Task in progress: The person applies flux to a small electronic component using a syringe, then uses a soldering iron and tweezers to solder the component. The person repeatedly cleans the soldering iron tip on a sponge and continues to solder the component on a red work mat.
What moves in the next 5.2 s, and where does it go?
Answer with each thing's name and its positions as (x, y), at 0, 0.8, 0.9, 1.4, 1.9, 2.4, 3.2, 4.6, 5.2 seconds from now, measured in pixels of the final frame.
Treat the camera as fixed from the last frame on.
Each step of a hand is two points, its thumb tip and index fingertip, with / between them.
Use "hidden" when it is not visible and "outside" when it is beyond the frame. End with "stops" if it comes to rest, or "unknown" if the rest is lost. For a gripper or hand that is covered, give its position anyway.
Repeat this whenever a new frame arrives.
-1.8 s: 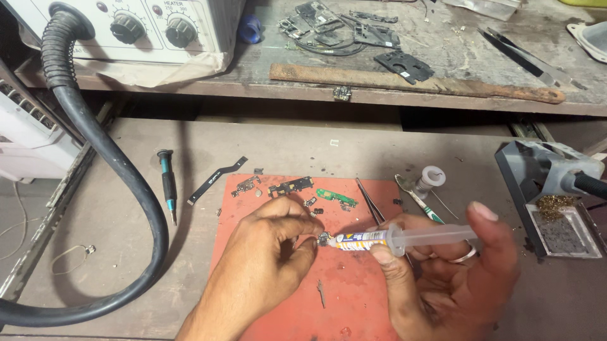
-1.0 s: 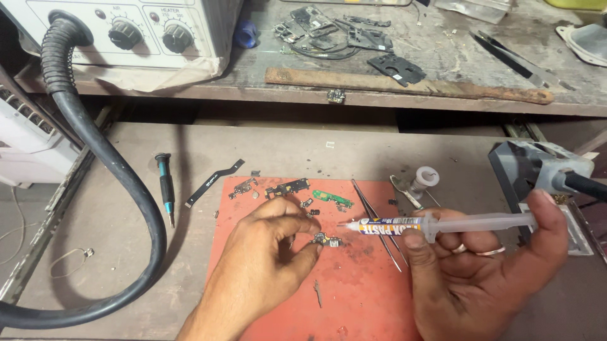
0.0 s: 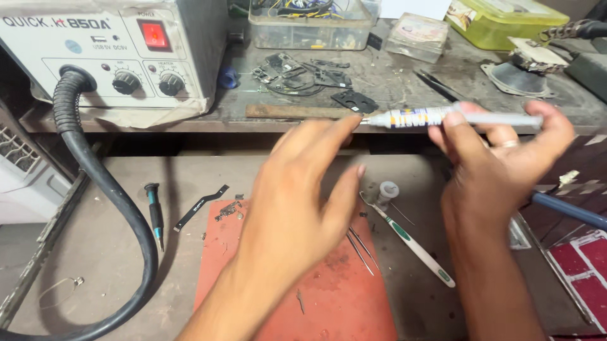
flux paste syringe: (451, 117) (428, 107) (424, 101) (424, 107) stops
thin metal tweezers: (355, 242) (355, 242) (355, 242) (351, 234) (361, 219) (360, 195) (533, 168) (313, 186) (365, 177)
blue-handled soldering iron: (552, 203) (552, 203) (552, 203) (552, 203) (552, 203) (552, 203) (572, 217) (493, 269) (536, 259)
left hand: (353, 172)/(351, 120) (383, 122)/(395, 86) (386, 126)/(399, 88) (349, 208)/(355, 179) (339, 218)/(330, 190) (373, 201)/(371, 189) (542, 181)/(549, 167) (322, 195)/(321, 181) (377, 186)/(377, 182)
right hand: (460, 118)/(528, 106) (440, 115)/(453, 109) (453, 117)/(466, 109) (354, 246)/(373, 240) (370, 235)/(377, 232) (377, 225)/(385, 218) (546, 203)/(572, 191) (480, 242)/(450, 236) (506, 235)/(497, 220)

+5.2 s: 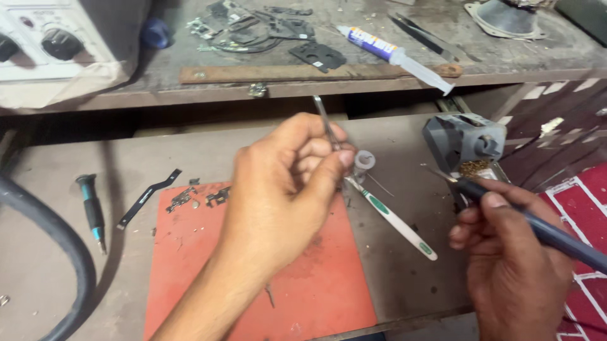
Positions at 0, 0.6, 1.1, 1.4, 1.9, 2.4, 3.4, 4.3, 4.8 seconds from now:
thin metal tweezers: (334, 142) (512, 112) (476, 113) (470, 116) (475, 121) (477, 136) (471, 135) stops
blue-handled soldering iron: (526, 221) outside (592, 206) (596, 204) (577, 209) (592, 204) (594, 196) (595, 197) (581, 204)
left hand: (345, 154)/(344, 149) (492, 123)/(500, 110) (481, 118)/(480, 109) (476, 122)/(473, 112) (463, 131)/(466, 115) (446, 141)/(463, 127) (444, 139)/(461, 125) (446, 138)/(464, 123) (450, 137)/(460, 123)
right hand: (496, 198)/(486, 181) (537, 180)/(539, 171) (514, 178)/(518, 165) (511, 180)/(514, 166) (504, 182)/(506, 171) (512, 177)/(513, 167) (511, 172)/(511, 162) (516, 171)/(513, 164) (511, 175)/(512, 168)

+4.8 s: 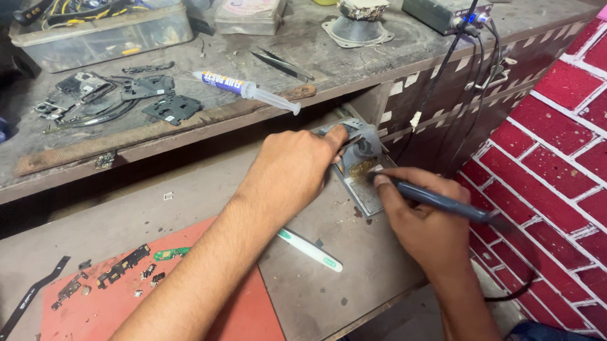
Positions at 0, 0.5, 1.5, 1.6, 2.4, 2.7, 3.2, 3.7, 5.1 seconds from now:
thin metal tweezers: (343, 148) (344, 146) (186, 249) (195, 249) (242, 230) (230, 235) (60, 302) (68, 331) (119, 324)
blue-handled soldering iron: (429, 197) (475, 217) (389, 220) (390, 221) (389, 221) (400, 224) (343, 259) (299, 286) (292, 293)
left hand: (327, 156)/(331, 141) (326, 156)/(335, 139) (201, 255)/(193, 245) (209, 255)/(201, 246) (251, 234)/(244, 230) (241, 238)/(233, 233) (70, 302)/(66, 296) (98, 334)/(84, 317) (139, 327)/(135, 316)
right hand: (385, 178)/(387, 170) (422, 193)/(412, 188) (340, 215)/(339, 213) (340, 215)/(339, 214) (340, 217)/(339, 216) (356, 215)/(351, 215) (301, 248)/(288, 238) (251, 294)/(250, 273) (241, 302)/(241, 285)

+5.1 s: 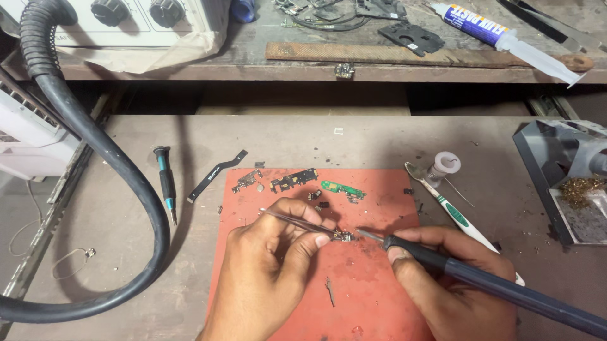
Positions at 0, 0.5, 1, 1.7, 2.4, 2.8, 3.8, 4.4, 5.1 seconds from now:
blue-handled soldering iron: (467, 273) (461, 270) (452, 282) (433, 294) (409, 310) (378, 309) (450, 289) (442, 292) (443, 290)
right hand: (399, 256)/(401, 240) (396, 255)/(395, 248) (388, 272)/(386, 251) (392, 278)/(392, 249) (379, 293)/(388, 267) (370, 298)/(377, 273) (411, 283)/(410, 255) stops

